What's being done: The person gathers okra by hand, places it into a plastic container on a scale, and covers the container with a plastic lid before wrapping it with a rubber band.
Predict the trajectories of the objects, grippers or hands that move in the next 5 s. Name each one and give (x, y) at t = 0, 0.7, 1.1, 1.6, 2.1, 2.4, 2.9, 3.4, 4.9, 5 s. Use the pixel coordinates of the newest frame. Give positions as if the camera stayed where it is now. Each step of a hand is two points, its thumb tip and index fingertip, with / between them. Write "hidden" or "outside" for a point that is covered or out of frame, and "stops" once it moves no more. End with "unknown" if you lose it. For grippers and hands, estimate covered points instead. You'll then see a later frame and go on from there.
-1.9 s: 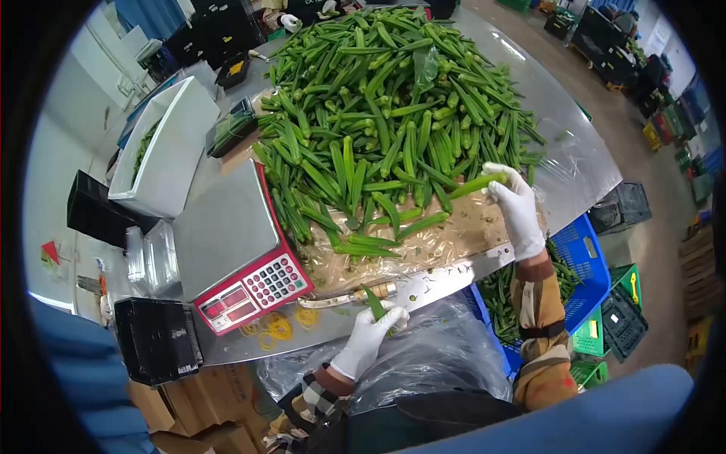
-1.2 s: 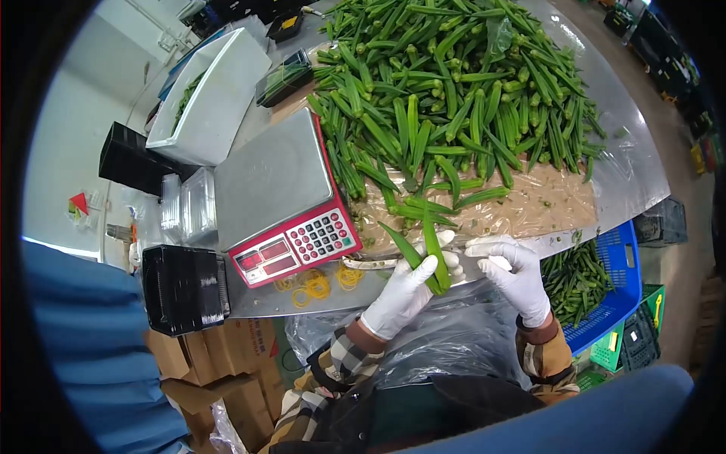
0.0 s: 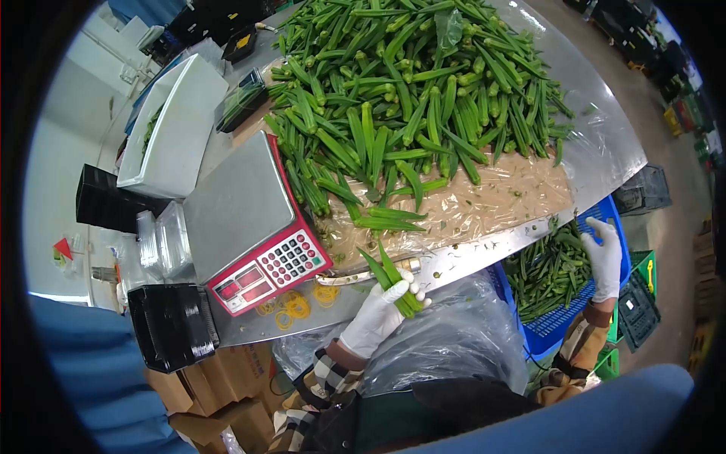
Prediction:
bunch of okra: (394, 284) (401, 284) (397, 280) (390, 281) (371, 282) (370, 289) (373, 291) (372, 292) (367, 284) (357, 278)
curved okra pod: (412, 182) (412, 182) (412, 182) (412, 182) (412, 182) (431, 184) (437, 216) hidden hidden hidden
curved okra pod: (425, 187) (425, 187) (425, 187) (425, 187) (425, 187) (425, 187) (425, 187) (425, 187) (450, 240) (433, 256)
left hand: (404, 283)/(412, 275) (412, 285)/(424, 273) (411, 270)/(418, 257) (405, 282)/(409, 263) (381, 277)/(387, 263) (389, 289)/(389, 271) (390, 288)/(394, 277) (393, 289)/(397, 282) (383, 279)/(386, 263) (376, 274)/(377, 256)
right hand: (588, 235)/(590, 222) (520, 180)/(507, 172) (432, 274)/(426, 263) (491, 182)/(486, 171) (424, 195)/(424, 174) (440, 188)/(431, 182) (450, 219)/(434, 210) (449, 205)/(445, 188) (472, 255)/(462, 249) (459, 266)/(451, 260)

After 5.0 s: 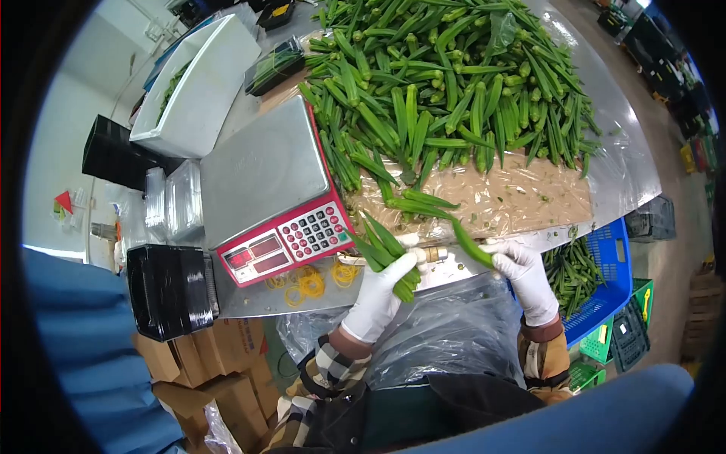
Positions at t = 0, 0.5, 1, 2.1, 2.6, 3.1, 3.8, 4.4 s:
bunch of okra: (389, 259) (373, 255) (389, 275) (384, 284) (389, 281) (389, 277) (394, 264) (385, 265)
curved okra pod: (471, 245) (435, 268) hidden hidden hidden hidden hidden hidden
okra pod: hidden hidden hidden hidden hidden (473, 147) (407, 235) (398, 239)
left hand: (411, 256)/(412, 239) (397, 247)/(398, 236) (416, 274)/(418, 265) (406, 279)/(410, 273) (411, 279)/(414, 273) (408, 273)/(412, 267) (413, 268)/(419, 251) (405, 271)/(410, 255)
right hand: (492, 259)/(483, 252) (467, 275)/(457, 270) (463, 226)/(458, 213) (439, 208)/(445, 193) (447, 160)/(426, 138) (497, 131)/(483, 123) (425, 190)/(414, 177) (485, 132)/(490, 135)

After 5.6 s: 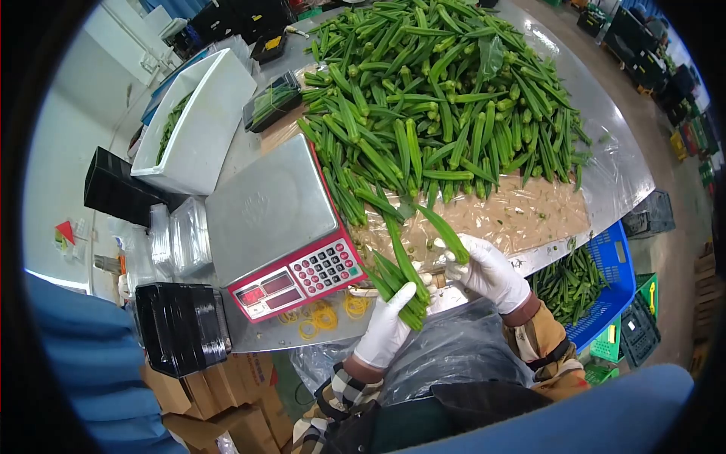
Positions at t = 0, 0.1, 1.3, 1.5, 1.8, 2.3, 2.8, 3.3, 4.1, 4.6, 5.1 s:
bunch of okra: (398, 288) (397, 288) (400, 294) (396, 296) (412, 287) (415, 295) (433, 312) (442, 315) (453, 319) (429, 316) (423, 305)
okra pod: hidden hidden hidden hidden hidden (476, 167) (491, 198) hidden hidden hidden hidden
okra pod: hidden hidden hidden hidden hidden hidden hidden hidden (487, 104) (507, 121) (497, 197)
left hand: (409, 285)/(413, 268) (408, 283)/(412, 266) (415, 291)/(414, 279) (413, 295)/(412, 282) (429, 286)/(427, 271) (424, 302)/(423, 281) (437, 332)/(453, 299) (447, 339)/(466, 309) (462, 340)/(475, 315) (437, 331)/(449, 305) (426, 314)/(442, 279)
right hand: (463, 241)/(441, 241) (456, 247)/(436, 248) (476, 170)/(489, 150) (453, 151)/(471, 130) (502, 205)/(496, 188) (489, 181)/(490, 165) (516, 204)/(510, 190) (625, 198)/(623, 189) (503, 132)/(489, 120) (540, 143)/(535, 142) (511, 219)/(492, 218)

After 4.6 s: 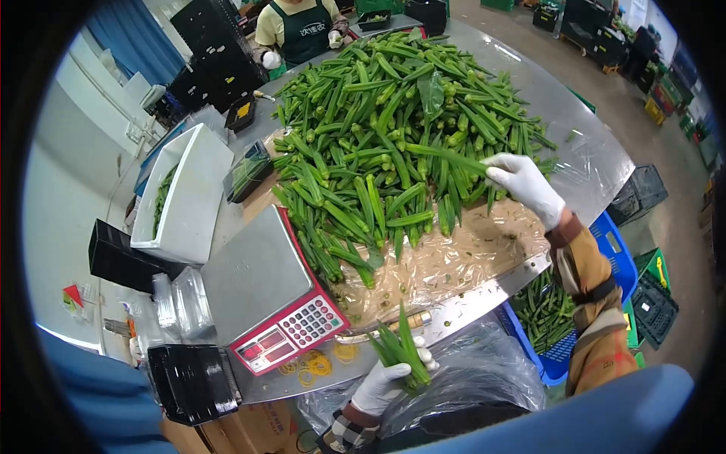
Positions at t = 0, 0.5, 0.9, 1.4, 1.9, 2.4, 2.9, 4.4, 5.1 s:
bunch of okra: (402, 354) (391, 345) (379, 337) (376, 333) (371, 329) (373, 330) (381, 329) stops
okra pod: (451, 158) (449, 235) (379, 316) (375, 312) hidden hidden hidden hidden hidden
okra pod: hidden hidden hidden (426, 231) (381, 309) (383, 317) (389, 312) hidden hidden
okra pod: hidden hidden hidden hidden hidden (412, 203) (426, 244) hidden hidden
left hand: (409, 367)/(421, 342) (393, 353)/(408, 320) (360, 338)/(379, 306) (367, 338)/(388, 304) (355, 331)/(373, 296) (364, 336)/(377, 302) (382, 333)/(387, 303) (371, 334)/(388, 309) (365, 339)/(383, 307)
right hand: (486, 171)/(484, 170) (466, 253)/(449, 256) (414, 269)/(409, 256) (449, 237)/(438, 239) (414, 291)/(408, 287) (432, 209)/(430, 202) (449, 256)/(431, 258) (410, 326)/(400, 314) (425, 174)/(433, 160)

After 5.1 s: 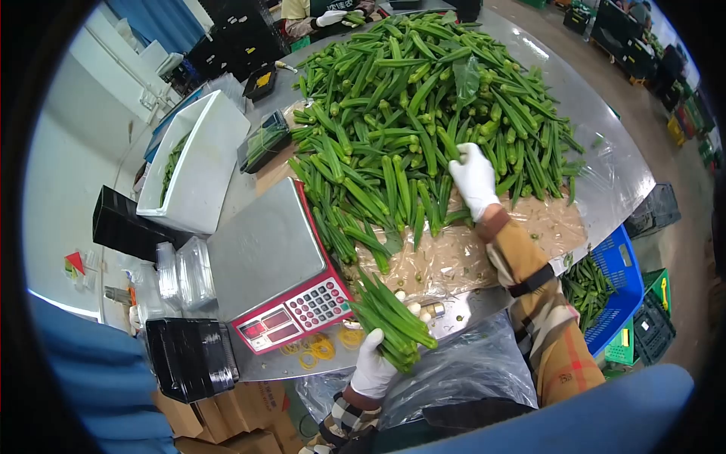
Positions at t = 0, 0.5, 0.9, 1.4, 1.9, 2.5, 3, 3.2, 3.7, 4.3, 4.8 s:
bunch of okra: (392, 322) (386, 320) (398, 335) (398, 337) (401, 335) (395, 332) (398, 331) (399, 330) (410, 331) (315, 354) (278, 412)
black plastic tray: (180, 359) (180, 359) (180, 359) (180, 359) (180, 359) (180, 359) (180, 359) (180, 359) (180, 359) (180, 359) (170, 369)
okra pod: (448, 144) (465, 242) (431, 306) (429, 317) (422, 319) (403, 310) (407, 311) (412, 310) (422, 310) hidden hidden
left hand: (378, 330)/(398, 296) (370, 325)/(394, 293) (382, 340)/(407, 311) (384, 348)/(407, 320) (384, 349)/(411, 317) (397, 351)/(404, 309) (395, 350)/(407, 313) (387, 343)/(404, 311) (392, 337)/(418, 310) (290, 373)/(315, 329) (263, 428)/(270, 403)
right hand: (452, 161)/(462, 147) (486, 220)/(474, 221) (416, 282)/(425, 291) (416, 294)/(411, 302) (419, 304)/(412, 291) (431, 325)/(432, 317) (437, 320)/(441, 315) (438, 318)/(441, 314) (450, 305)/(455, 301) (460, 246)/(444, 230) (174, 357)/(163, 358)

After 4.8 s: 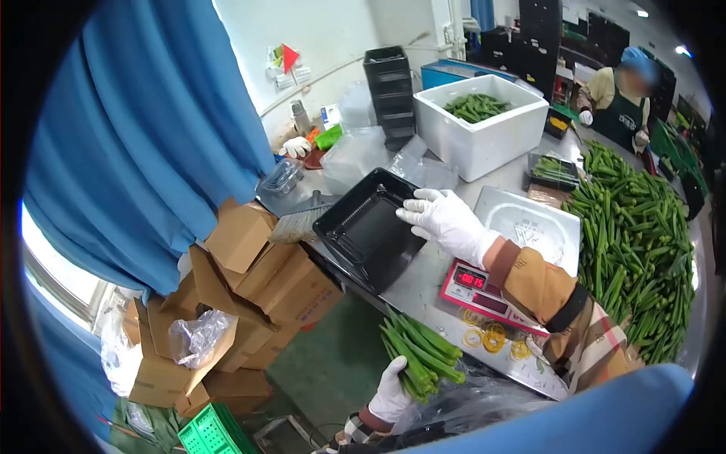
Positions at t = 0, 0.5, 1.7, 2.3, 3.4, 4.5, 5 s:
bunch of okra: (421, 355) (409, 351) (530, 203) (552, 251) stops
black plastic tray: (372, 225) (366, 221) (550, 250) stops
okra pod: hidden hidden hidden hidden hidden (632, 299) (584, 337)
left hand: (403, 357)/(425, 343) (390, 356)/(415, 342) (537, 223)/(534, 205) (511, 200)/(506, 173) (542, 259)/(552, 229) (591, 329)/(605, 308) (588, 328)/(588, 329)
right hand: (416, 226)/(402, 214) (399, 213)/(400, 212) (579, 274)/(596, 248) (598, 285)/(613, 261) (568, 251)/(566, 254) (634, 313)/(631, 302) (613, 314)/(612, 311)

